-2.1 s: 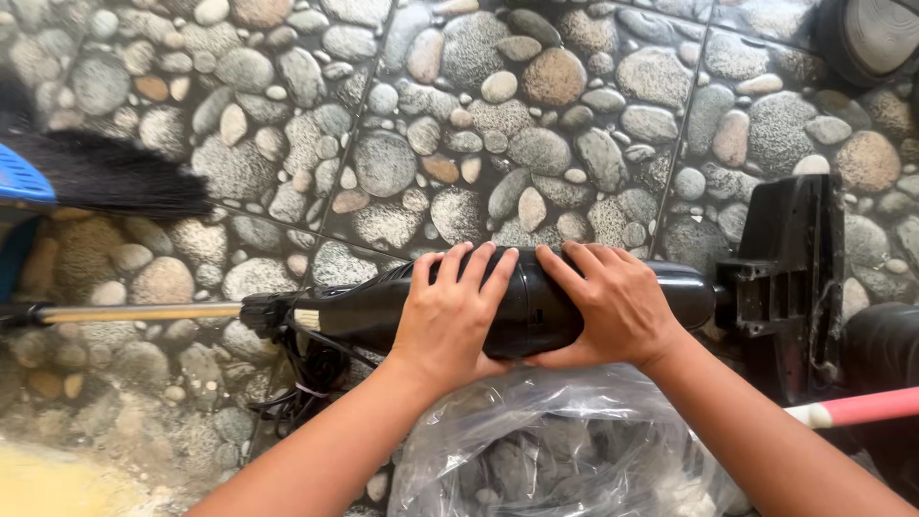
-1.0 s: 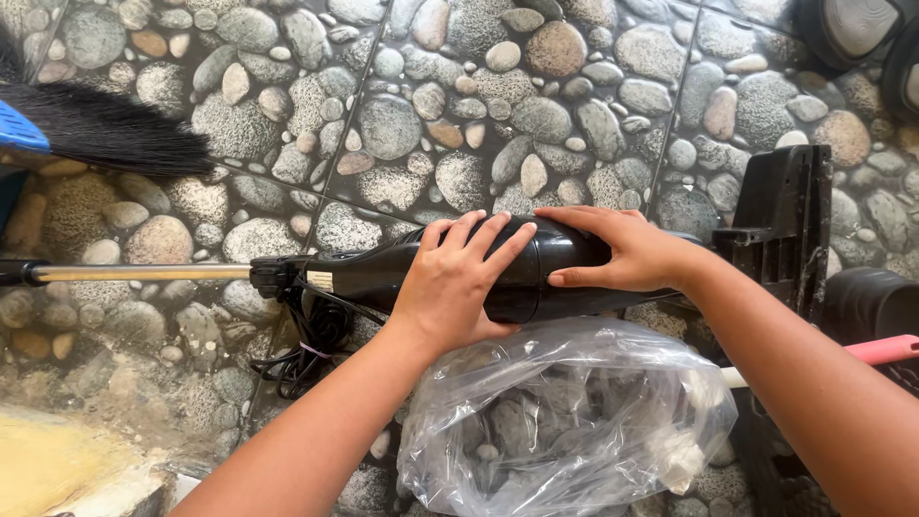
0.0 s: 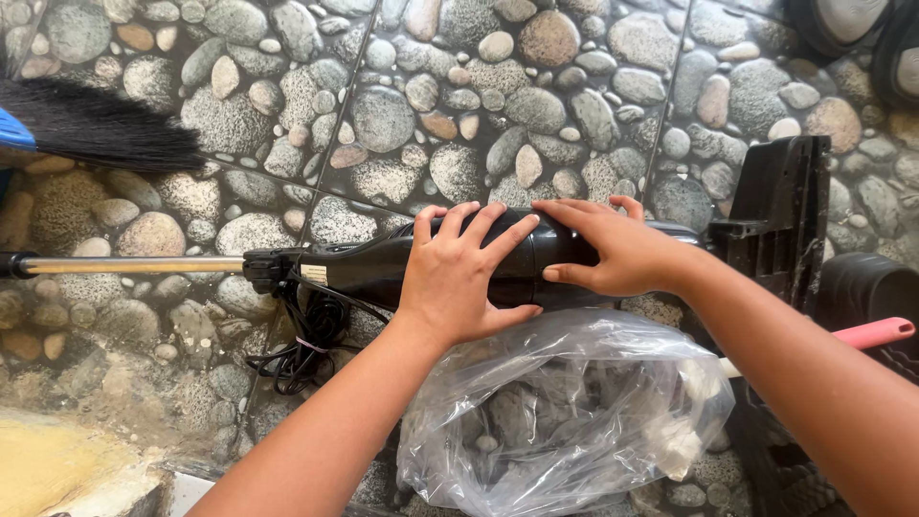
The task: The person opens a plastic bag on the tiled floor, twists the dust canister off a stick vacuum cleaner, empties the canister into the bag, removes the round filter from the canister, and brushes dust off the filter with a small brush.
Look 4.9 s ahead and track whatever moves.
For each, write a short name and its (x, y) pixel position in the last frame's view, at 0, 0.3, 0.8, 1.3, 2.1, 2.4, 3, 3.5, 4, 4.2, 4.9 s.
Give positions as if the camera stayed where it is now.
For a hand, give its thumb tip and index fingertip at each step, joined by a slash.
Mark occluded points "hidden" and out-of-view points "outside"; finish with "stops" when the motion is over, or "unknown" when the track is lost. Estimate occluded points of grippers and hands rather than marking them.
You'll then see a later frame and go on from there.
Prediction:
black stick vacuum motor body with handle: (395, 270) (400, 261) (395, 249) (426, 264) (422, 257) (419, 253) (448, 283) (455, 291) (449, 289) stops
black dust canister with floor nozzle: (620, 258) (617, 255) (605, 231) (648, 268) (623, 228) (624, 209) (609, 266) (607, 276) (603, 276) (604, 276) (621, 265)
left hand: (533, 314)/(533, 219) (520, 322)/(531, 200) (517, 299)/(498, 190) (536, 323)/(528, 217) (382, 280)/(353, 250) (375, 253)/(360, 287) (457, 345)/(419, 275) (487, 312)/(424, 300) (481, 308)/(423, 312) (476, 307)/(422, 313) (452, 316)/(409, 308)
right hand: (553, 278)/(540, 204) (542, 284)/(533, 196) (531, 294)/(515, 183) (564, 325)/(561, 216) (549, 278)/(569, 135) (607, 278)/(618, 148) (581, 310)/(574, 216) (590, 323)/(573, 221) (586, 323)/(569, 225) (587, 322)/(571, 223) (610, 317)/(609, 205)

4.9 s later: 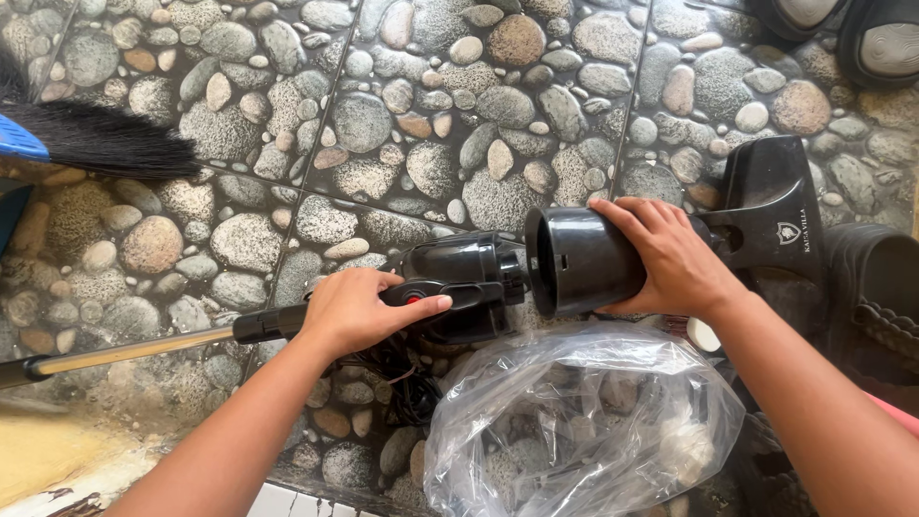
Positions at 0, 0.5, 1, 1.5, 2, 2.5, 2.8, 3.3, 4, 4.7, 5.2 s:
black stick vacuum motor body with handle: (438, 287) (437, 291) (432, 294) (442, 291) (440, 279) (393, 243) (407, 250) (403, 210) (411, 255) (387, 197) (386, 198)
black dust canister with floor nozzle: (610, 258) (592, 270) (583, 274) (590, 267) (603, 253) (667, 217) (676, 221) (724, 148) (586, 197) (637, 187) (651, 162)
round pleated vacuum filter: hidden hidden hidden hidden hidden (645, 220) (665, 230) (716, 156) (538, 196) (611, 188) (633, 168)
left hand: (444, 313)/(405, 308) (448, 314)/(408, 311) (456, 316)/(402, 311) (473, 312)/(416, 308) (463, 304)/(412, 283) (425, 299)/(373, 262) (424, 301)/(383, 256) (396, 242)/(365, 197) (377, 280)/(371, 235) (388, 238)/(354, 178) (370, 245)/(342, 164)
right hand: (603, 311)/(595, 199) (581, 321)/(557, 216) (564, 326)/(537, 225) (586, 318)/(551, 219) (607, 309)/(580, 199) (690, 285)/(674, 150) (702, 278)/(689, 191) (708, 253)/(701, 178) (603, 256)/(611, 154) (650, 268)/(662, 137) (671, 253)/(671, 130)

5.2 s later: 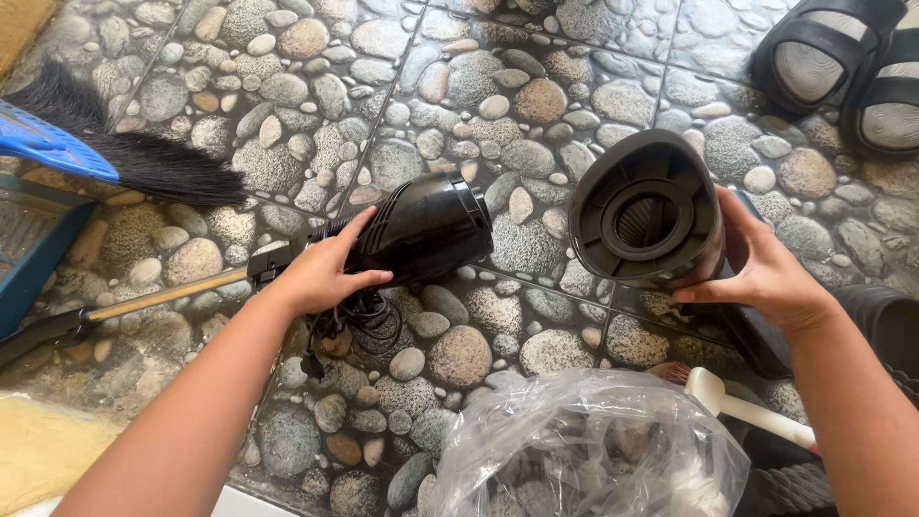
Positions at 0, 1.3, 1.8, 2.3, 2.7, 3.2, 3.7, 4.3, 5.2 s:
black dust canister with floor nozzle: (663, 215) (647, 301) (601, 307) (635, 270) (619, 271) (643, 335) (636, 318) (678, 311) (647, 311)
round pleated vacuum filter: (646, 220) (604, 315) hidden hidden hidden hidden (530, 362) (520, 364) (465, 327)
clear plastic bag with dust: (589, 452) (499, 364) (522, 369) (517, 377) stops
left hand: (389, 279)/(369, 201) (422, 297)/(430, 270) (454, 302)/(454, 274) (580, 376)/(552, 240) (574, 372)/(532, 241) (591, 447)/(528, 265) (595, 440)/(535, 269) (516, 379)/(488, 295) (463, 358)/(454, 343)
right hand: (683, 303)/(683, 186) (653, 357)/(677, 251) (619, 331)/(550, 350) (605, 321)/(554, 309) (711, 302)/(767, 245) (752, 294)/(684, 249) (741, 247)/(709, 218) (772, 264)/(765, 225) (712, 306)/(731, 244)

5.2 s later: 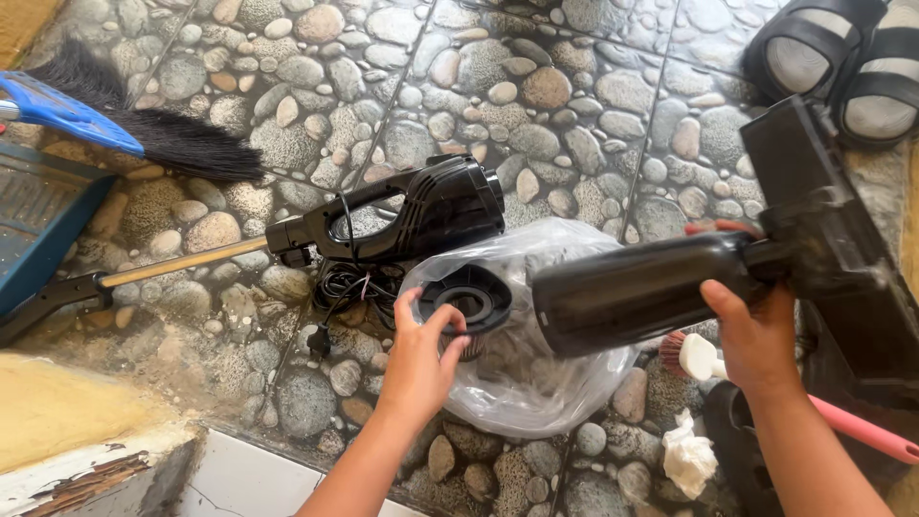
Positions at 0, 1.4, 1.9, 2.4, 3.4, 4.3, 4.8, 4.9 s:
black stick vacuum motor body with handle: (416, 211) (395, 168) (392, 151) stops
black dust canister with floor nozzle: (643, 292) (664, 287) (637, 268) (667, 272) (762, 306) (680, 249) stops
round pleated vacuum filter: (468, 309) (525, 263) (524, 225) (529, 219) (558, 217) (585, 220) (601, 220) (603, 214)
left hand: (466, 339)/(457, 325) (391, 219)/(384, 133) (490, 257)/(502, 244) (514, 240)/(532, 229) (539, 228)/(529, 216) (608, 232)/(597, 221) (631, 230)/(614, 220) (642, 229)/(622, 212)
right hand: (705, 286)/(723, 228) (711, 285)/(753, 243) (682, 262)/(727, 239) (710, 284)/(766, 255) (914, 325)/(838, 285) (798, 236)/(732, 231) (781, 220)/(723, 234) (780, 214)/(721, 232)

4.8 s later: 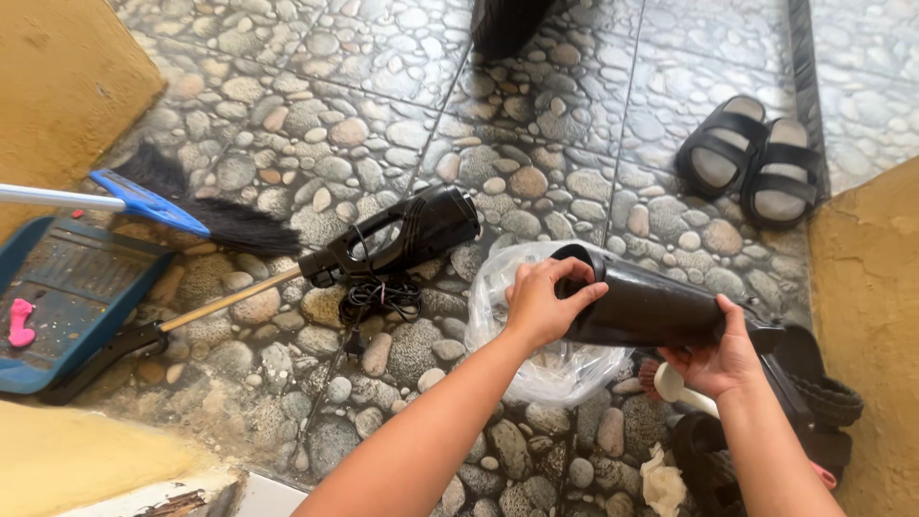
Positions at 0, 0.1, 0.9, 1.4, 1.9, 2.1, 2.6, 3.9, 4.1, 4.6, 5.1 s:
black dust canister with floor nozzle: (643, 306) (648, 303) (632, 289) (639, 288) (633, 309) (638, 308) (642, 303) (636, 318) (633, 314) stops
round pleated vacuum filter: (577, 284) (578, 280) (553, 281) (563, 270) (547, 298) hidden hidden (529, 319) (512, 297) (511, 311) (505, 304)
left hand: (603, 293)/(588, 284) (611, 292)/(594, 278) (593, 237)/(540, 207) (610, 256)/(578, 207) (558, 239)/(532, 241) (579, 259)/(546, 236) (582, 262)/(564, 227) (553, 298)/(514, 270) (546, 300)/(487, 252) (522, 345)/(512, 308) (506, 333)/(512, 316)
right hand: (723, 284)/(680, 295) (721, 278)/(678, 294) (716, 259)/(672, 273) (730, 272)/(682, 275) (717, 297)/(670, 298) (735, 296)/(688, 295) (738, 295)/(691, 298) (716, 302)/(690, 302) (688, 312)/(687, 307) (666, 319)/(674, 308) (661, 329)/(678, 308)

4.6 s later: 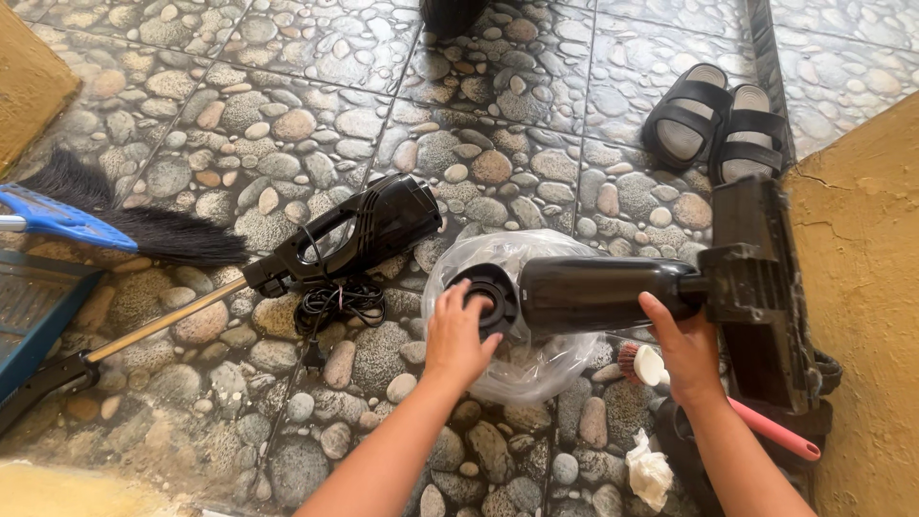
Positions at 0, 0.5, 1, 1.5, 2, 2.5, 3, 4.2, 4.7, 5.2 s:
black dust canister with floor nozzle: (606, 294) (610, 292) (611, 288) (618, 283) (625, 267) (716, 248) (616, 300) (617, 270) (618, 277) (612, 277)
round pleated vacuum filter: (485, 303) (479, 296) (495, 281) (481, 269) (440, 259) (368, 260) (451, 270) (482, 275) stops
left hand: (499, 336)/(487, 299) (483, 325)/(488, 308) (493, 309)/(483, 294) (471, 296)/(458, 286) (421, 273)/(414, 266) (323, 272)/(337, 274) (414, 288)/(414, 288) (507, 283)/(502, 290) (497, 290)/(491, 299) (483, 305)/(470, 308)
right hand: (642, 298)/(649, 286) (637, 308)/(654, 286) (635, 310)/(663, 275) (642, 302)/(667, 276) (646, 290)/(665, 267) (817, 253)/(778, 246) (673, 296)/(663, 298) (679, 281)/(680, 263) (649, 294)/(663, 270) (619, 313)/(644, 280)

